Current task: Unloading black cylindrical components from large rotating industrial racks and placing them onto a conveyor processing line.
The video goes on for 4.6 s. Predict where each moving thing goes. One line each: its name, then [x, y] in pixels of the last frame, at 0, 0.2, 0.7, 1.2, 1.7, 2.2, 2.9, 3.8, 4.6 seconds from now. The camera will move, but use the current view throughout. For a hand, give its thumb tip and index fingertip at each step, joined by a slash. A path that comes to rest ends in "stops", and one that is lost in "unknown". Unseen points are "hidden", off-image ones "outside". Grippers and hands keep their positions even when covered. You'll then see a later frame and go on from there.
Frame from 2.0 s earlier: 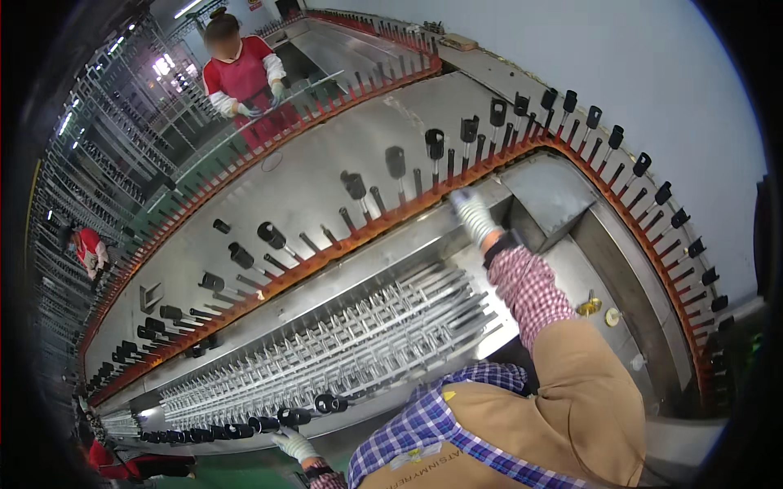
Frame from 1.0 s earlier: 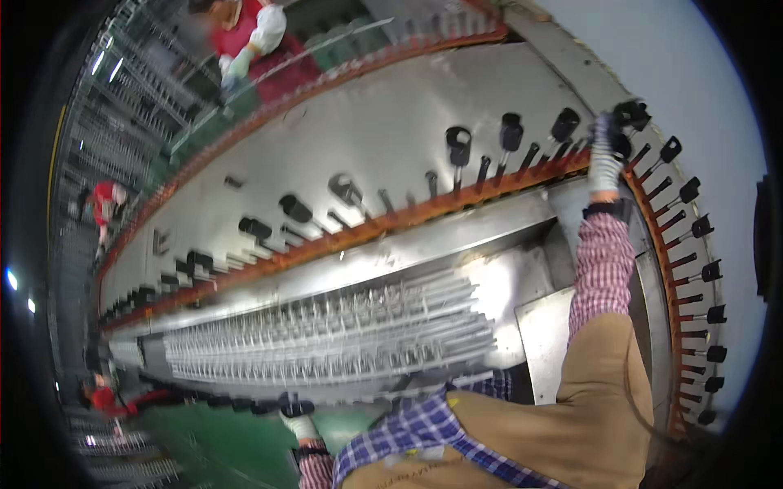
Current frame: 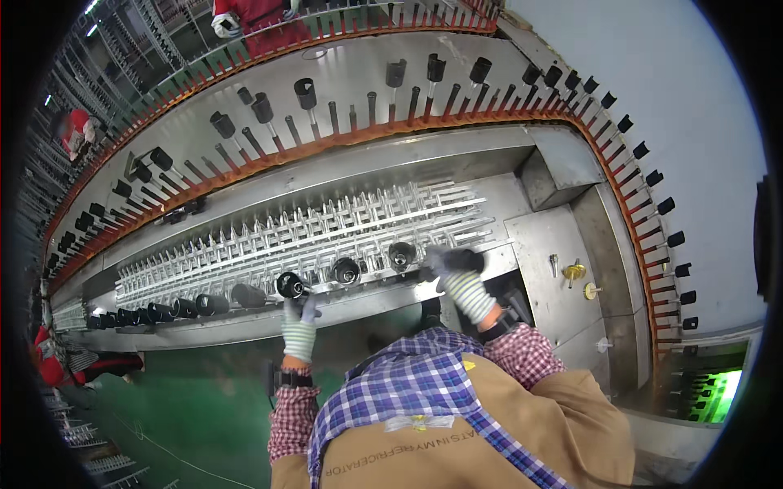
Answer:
long metal peg rack: [275, 301] [278, 300] [247, 311] [203, 312] [206, 395] hidden hidden hidden hidden
black cylindrical component: [462, 260] [464, 246] [450, 249] hidden hidden hidden hidden hidden hidden
left hand: [313, 298]/[303, 293] [270, 314]/[270, 308] [185, 323]/[193, 304] [166, 320]/[171, 308] [215, 398]/[210, 395] outside outside [141, 364]/[146, 361] [128, 294]/[128, 295]
right hand: [429, 268]/[424, 257] [431, 257]/[438, 274] [383, 274]/[406, 251] [418, 258]/[429, 245] [184, 366]/[163, 346] outside unknown

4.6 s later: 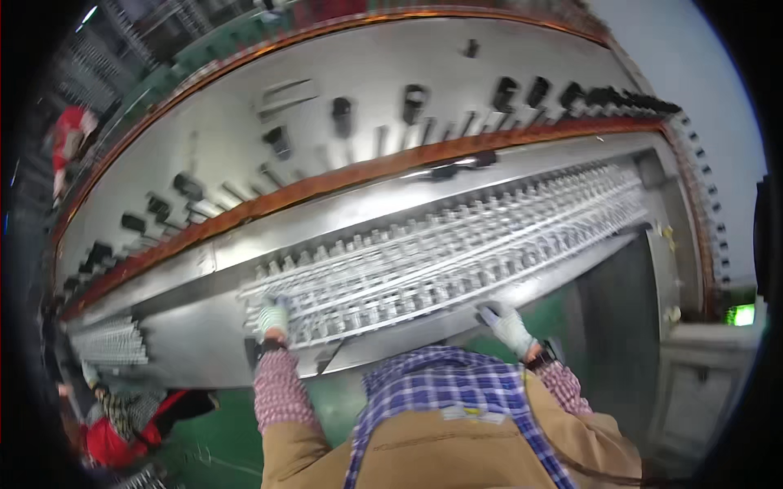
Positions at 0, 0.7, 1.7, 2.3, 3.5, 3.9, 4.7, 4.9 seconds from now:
long metal peg rack: [410, 315] [499, 287] [446, 318] [459, 316] [450, 322] stops
black cylindrical component: hidden hidden hidden hidden [467, 113] [406, 360] [294, 370] [294, 370]
black cylindrical component: hidden hidden hidden hidden [455, 147] [413, 400] [330, 407] [327, 365]
black cylindrical component: hidden hidden hidden hidden hidden [643, 109] [480, 321] [483, 312]
left hand: [279, 308]/[270, 309] [242, 372]/[228, 367] [262, 365]/[252, 358] [276, 349]/[267, 340] [487, 137]/[471, 137] [399, 336]/[397, 324] [355, 367]/[340, 358] [362, 340]/[355, 343]
right hand: [477, 309]/[474, 306] [553, 243]/[528, 236] [585, 276]/[563, 275] [488, 313]/[486, 304] [601, 157]/[595, 155] [612, 103]/[605, 105] [446, 327]/[439, 323] [447, 330]/[445, 326]

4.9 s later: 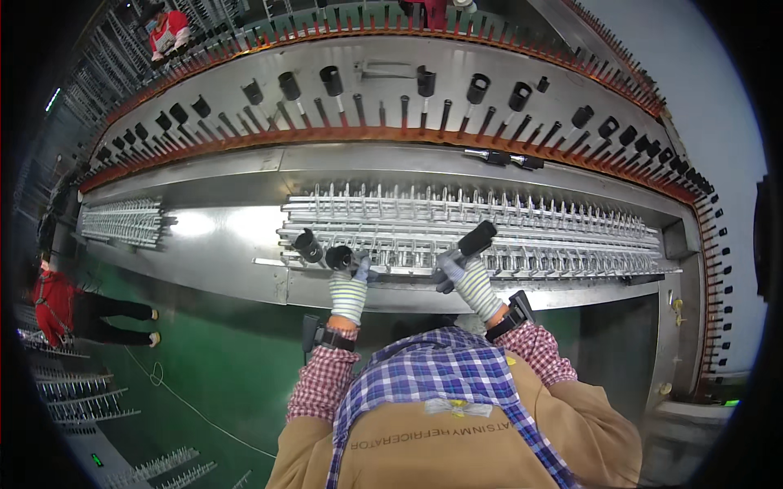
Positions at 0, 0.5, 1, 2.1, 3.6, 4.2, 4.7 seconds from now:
long metal peg rack: [440, 276] [466, 279] [472, 287] [471, 284] [499, 284] [514, 295] [521, 286]
black cylindrical component: [339, 258] [356, 247] stops
black cylindrical component: [477, 237] [435, 255] stops
black cylindrical component: hidden hidden hidden [547, 218] [475, 256] stops
black cylindrical component: hidden hidden hidden [558, 253] [522, 258] stops
left hand: [371, 260]/[364, 265] [370, 264]/[364, 263] [357, 267]/[340, 264] [423, 274]/[405, 275] [401, 271]/[383, 265] [457, 289]/[434, 283] [487, 267]/[474, 270]
right hand: [445, 260]/[444, 263] [428, 277]/[437, 273] [571, 149]/[572, 148] [537, 238]/[522, 239] [584, 200]/[583, 195] [636, 173]/[637, 172] [638, 187]/[635, 181]

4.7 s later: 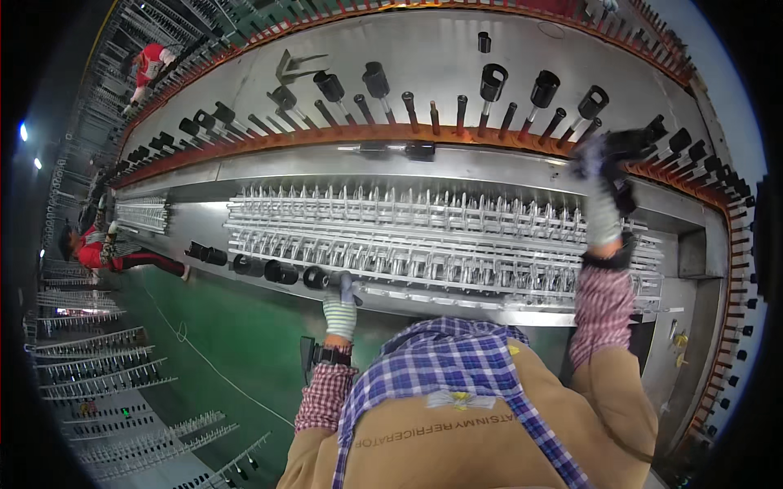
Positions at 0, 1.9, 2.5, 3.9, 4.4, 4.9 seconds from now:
long metal peg rack: [416, 297] [442, 310] [441, 309] [459, 288] [461, 298] [456, 300]
black cylindrical component: [629, 143] [379, 286] stops
black cylindrical component: [621, 196] [425, 293] stops
black cylindrical component: hidden hidden [695, 162] [478, 299] stops
black cylindrical component: hidden [677, 174] [685, 185] [561, 293] [538, 311] [538, 311]
left hand: [346, 277]/[348, 277] [362, 297]/[343, 293] [389, 300]/[383, 285] [408, 300]/[403, 291] [449, 284]/[440, 283] [420, 279]/[415, 281]
right hand: [584, 162]/[581, 153] [664, 151]/[652, 151] [664, 165]/[659, 161] [527, 290]/[527, 293] [625, 215]/[621, 208] [681, 176]/[672, 177]

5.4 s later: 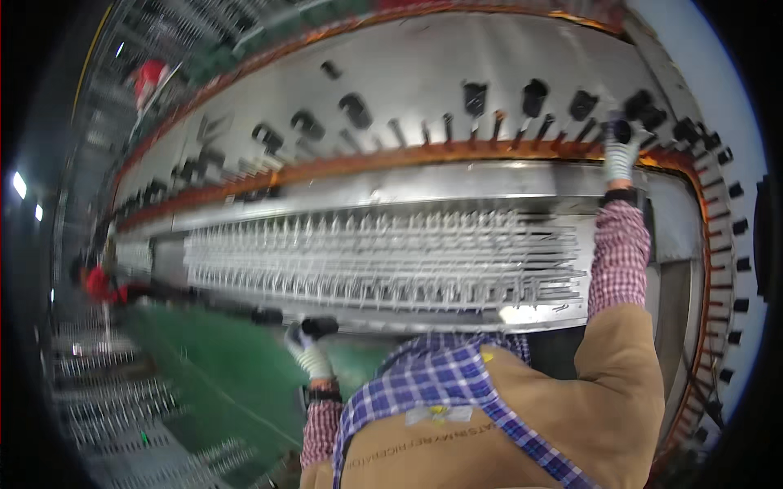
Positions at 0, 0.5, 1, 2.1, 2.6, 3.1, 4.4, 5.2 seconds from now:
long metal peg rack: [330, 334] [321, 326] [325, 326] [353, 310] [335, 338] [368, 284] [179, 238] [102, 335]
black cylindrical component: [637, 106] [361, 311] [369, 321] [392, 342] [392, 342] [392, 342] hidden hidden
black cylindrical component: [621, 131] [373, 355] [383, 352] [444, 347] [444, 347] [444, 347] hidden hidden
black cylindrical component: hidden hidden hidden hidden [667, 176] [561, 314] hidden hidden
black cylindrical component: hidden hidden hidden hidden [673, 148] [562, 267] hidden hidden
left hand: [302, 334]/[292, 324] [360, 307]/[357, 303] [364, 302]/[356, 306] [337, 291]/[334, 286] [317, 314]/[316, 306] [326, 259]/[325, 259] [269, 226]/[261, 227] [209, 384]/[204, 376]
right hand: [612, 121]/[611, 119] [391, 320]/[384, 311] [404, 314]/[395, 309] [592, 137]/[598, 133] [665, 170]/[662, 172] [565, 282]/[549, 273] [575, 299]/[573, 287] [148, 386]/[144, 382]

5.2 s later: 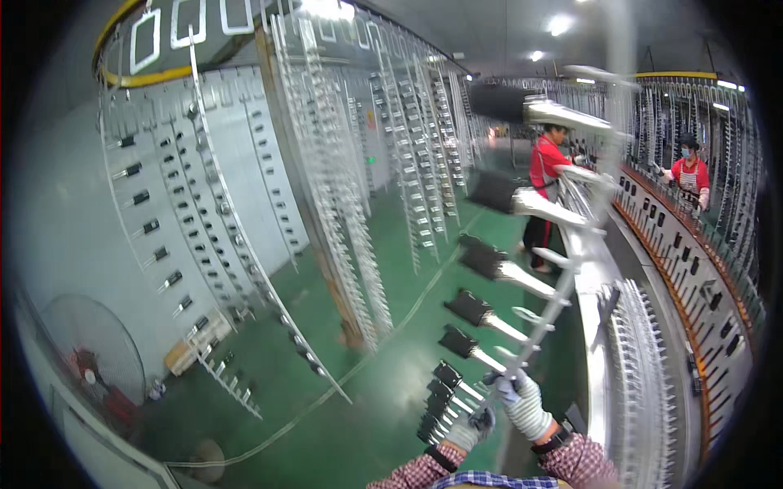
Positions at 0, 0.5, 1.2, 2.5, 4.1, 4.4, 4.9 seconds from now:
long metal peg rack: [551, 312] [318, 219] [283, 220] hidden hidden hidden hidden
long metal peg rack: hidden hidden [339, 197] [639, 343] [603, 342] [598, 346] [610, 357]
left hand: [469, 403]/[481, 401] [353, 402]/[368, 400] [349, 397]/[360, 396] [587, 292]/[588, 282] [602, 322]/[612, 322] [635, 292]/[637, 294] [680, 297]/[679, 301]
right hand: [506, 379]/[500, 365] [314, 224]/[317, 223] [325, 205]/[335, 192] [676, 379]/[671, 379] [603, 342]/[613, 350] [597, 342]/[605, 355] [605, 335]/[609, 343]

